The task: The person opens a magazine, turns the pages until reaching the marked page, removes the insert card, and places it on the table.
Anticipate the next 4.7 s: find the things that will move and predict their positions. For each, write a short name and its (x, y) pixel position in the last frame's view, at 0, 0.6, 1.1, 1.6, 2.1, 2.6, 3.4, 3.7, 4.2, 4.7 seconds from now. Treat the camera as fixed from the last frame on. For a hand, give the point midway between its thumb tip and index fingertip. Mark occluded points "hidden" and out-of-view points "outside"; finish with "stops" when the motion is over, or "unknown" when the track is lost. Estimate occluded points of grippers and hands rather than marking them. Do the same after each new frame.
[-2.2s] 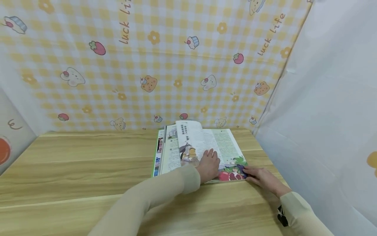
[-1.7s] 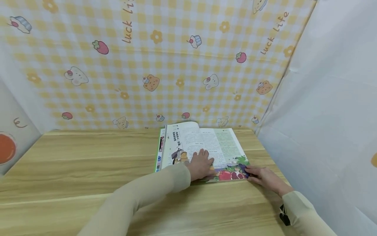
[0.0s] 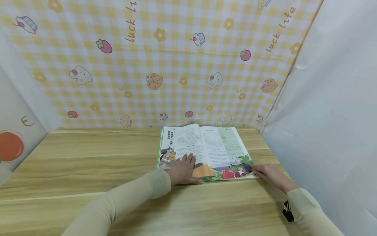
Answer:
left hand: (197, 170) (197, 170) (197, 170) (197, 170) (198, 170) (202, 167) (216, 166) (233, 171) (241, 167) (239, 163)
right hand: (251, 171) (252, 174) (252, 173) (253, 172) (253, 171) (253, 168) (256, 166) (257, 165) (256, 164) (257, 162)

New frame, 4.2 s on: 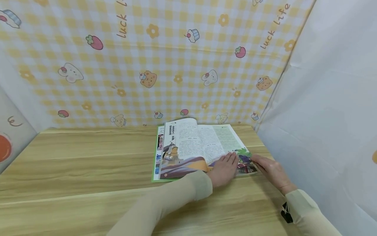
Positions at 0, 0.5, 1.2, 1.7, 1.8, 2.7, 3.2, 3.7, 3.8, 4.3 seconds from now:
left hand: (237, 165) (235, 161) (229, 152) (226, 159) (223, 160) (214, 161) (203, 164) (197, 167) (195, 167) unknown
right hand: (252, 162) (253, 159) (247, 168) (245, 171) stops

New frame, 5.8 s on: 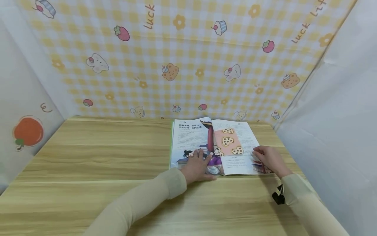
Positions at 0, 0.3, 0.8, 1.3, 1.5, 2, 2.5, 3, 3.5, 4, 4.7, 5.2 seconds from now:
pink patterned insert card: (229, 142) (229, 142) (229, 142) (228, 143) (227, 144) (228, 144) (228, 144) (228, 144) (228, 144) (228, 143) (232, 139) (251, 137)
right hand: (252, 153) (244, 146) (236, 145) (234, 148) (233, 149) (233, 152) (232, 152) (233, 150) (234, 148) (237, 146) (241, 142) (260, 140)

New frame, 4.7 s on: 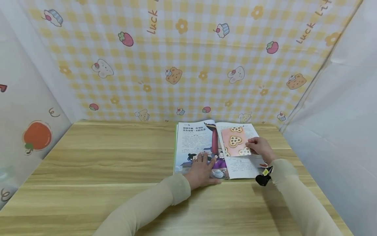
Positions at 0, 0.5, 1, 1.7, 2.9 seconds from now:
pink patterned insert card: (236, 142) (256, 139) (271, 140) (276, 142) (274, 145)
right hand: (246, 144) (265, 142) (282, 141) (287, 142) (286, 149)

